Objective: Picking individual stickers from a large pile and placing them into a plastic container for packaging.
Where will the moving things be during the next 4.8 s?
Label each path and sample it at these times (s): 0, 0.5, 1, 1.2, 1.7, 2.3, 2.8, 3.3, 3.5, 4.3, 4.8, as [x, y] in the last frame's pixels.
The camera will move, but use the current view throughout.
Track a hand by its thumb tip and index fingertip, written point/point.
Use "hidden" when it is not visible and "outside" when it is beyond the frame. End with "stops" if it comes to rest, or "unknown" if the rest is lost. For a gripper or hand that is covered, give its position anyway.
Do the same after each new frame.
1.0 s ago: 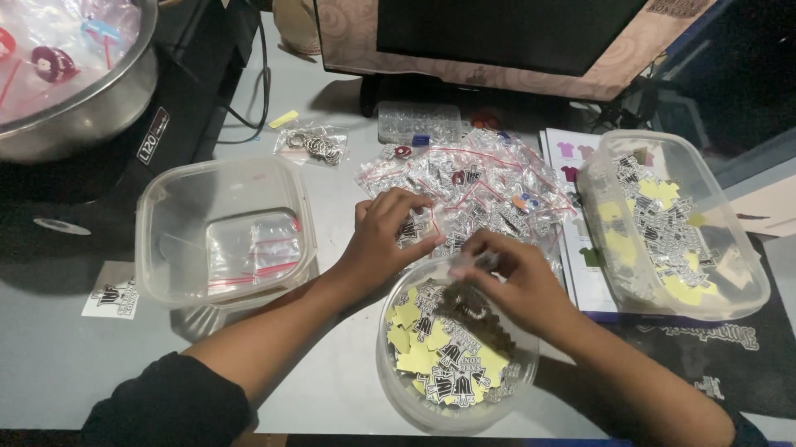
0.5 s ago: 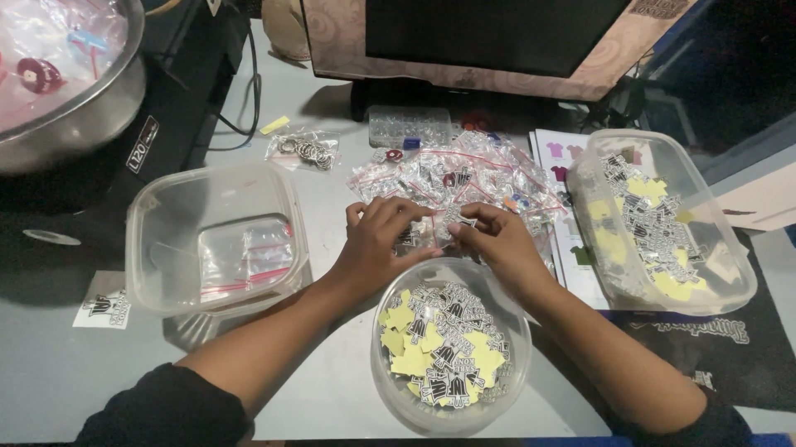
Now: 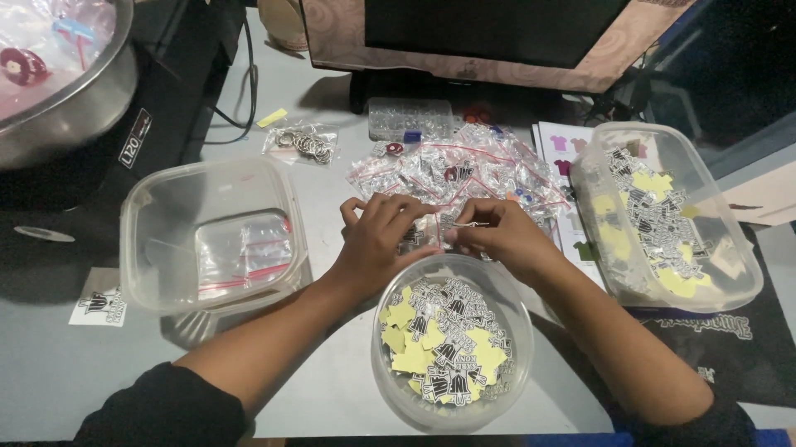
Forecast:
left hand: [438, 251]/[435, 210] [439, 253]/[440, 214] [444, 264]/[444, 212] [444, 263]/[439, 202] [435, 242]/[426, 191] [420, 236]/[418, 203] [418, 231]/[415, 204] [433, 237]/[430, 205] [423, 234]/[427, 203] [442, 259]/[453, 217] [425, 228]/[421, 201]
right hand: [450, 239]/[456, 236] [448, 243]/[454, 238] [439, 240]/[446, 238] [444, 233]/[442, 217] [445, 237]/[434, 220] [447, 233]/[453, 227] [446, 235]/[437, 222] [453, 227]/[452, 218] [448, 236]/[447, 222] [444, 245]/[446, 222] [459, 316]/[454, 298]

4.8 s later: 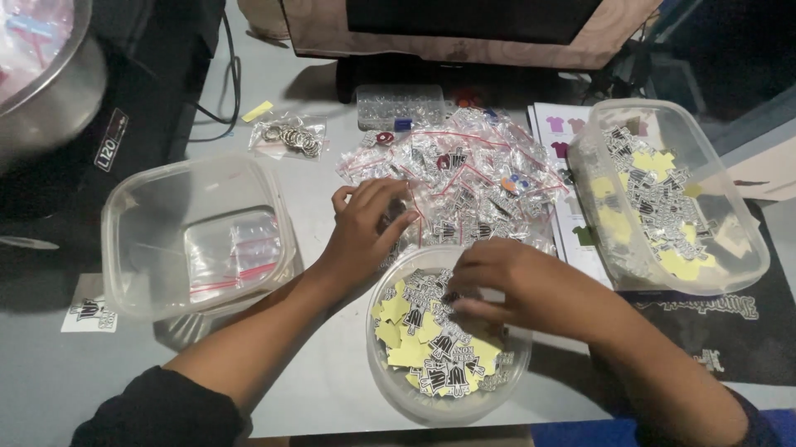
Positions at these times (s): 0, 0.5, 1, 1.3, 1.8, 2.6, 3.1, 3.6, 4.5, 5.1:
small clear zip bag with stickers: [402, 220] [400, 214] [400, 215] [408, 215] [415, 221] [417, 217] [423, 216] [422, 223] [422, 221] [423, 228]
printed sticker with yellow backing: hidden [452, 299] [472, 240] [474, 214] [444, 218] [432, 215] [433, 215] hidden hidden hidden
left hand: [416, 219]/[411, 191] [420, 224]/[409, 181] [421, 228]/[409, 181] [423, 233]/[415, 187] [428, 242]/[425, 193] [427, 235]/[422, 193] [429, 237]/[425, 193] [434, 242]/[434, 201] [417, 226]/[419, 203] [422, 227]/[418, 229]
right hand: [453, 309]/[447, 291] [455, 304]/[445, 297] [480, 230]/[481, 222] [480, 205]/[480, 212] [447, 222]/[452, 212] [437, 221]/[443, 216] [434, 225]/[430, 204] [428, 231]/[433, 220] [442, 231]/[436, 214] [435, 240]/[434, 226]

